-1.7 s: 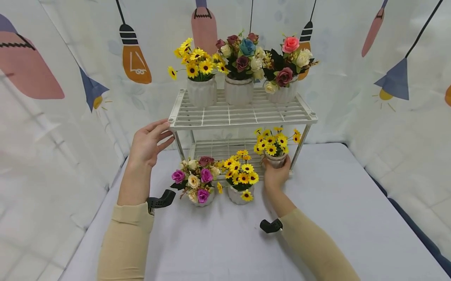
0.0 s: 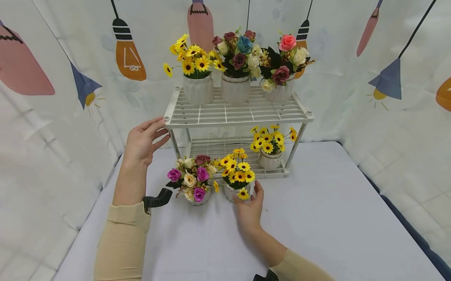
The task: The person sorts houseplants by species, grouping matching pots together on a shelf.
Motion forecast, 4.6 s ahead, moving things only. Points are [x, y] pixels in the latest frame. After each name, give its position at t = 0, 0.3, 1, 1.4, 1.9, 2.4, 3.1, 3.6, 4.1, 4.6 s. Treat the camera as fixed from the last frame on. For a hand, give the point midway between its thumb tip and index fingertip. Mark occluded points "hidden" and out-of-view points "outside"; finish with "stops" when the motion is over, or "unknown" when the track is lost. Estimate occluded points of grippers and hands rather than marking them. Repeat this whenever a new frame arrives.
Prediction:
white pot of yellow sunflowers with drooping bloom: [237, 177] [237, 177] [238, 177] [241, 172] [243, 155] [240, 149] stops
right hand: [238, 189] [233, 187] [234, 186] [235, 181] [238, 165] [235, 157] [238, 164] [224, 179] [201, 192] [192, 188]

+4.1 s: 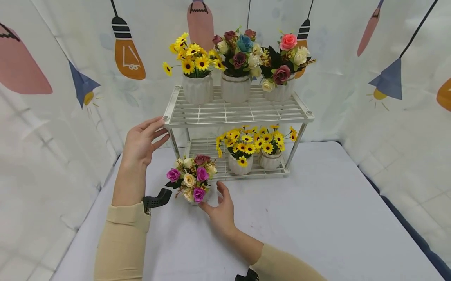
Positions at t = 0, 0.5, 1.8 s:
white pot of purple and cream roses: [195, 180] [194, 180] [204, 170]
right hand: [201, 192] [192, 188] [200, 177]

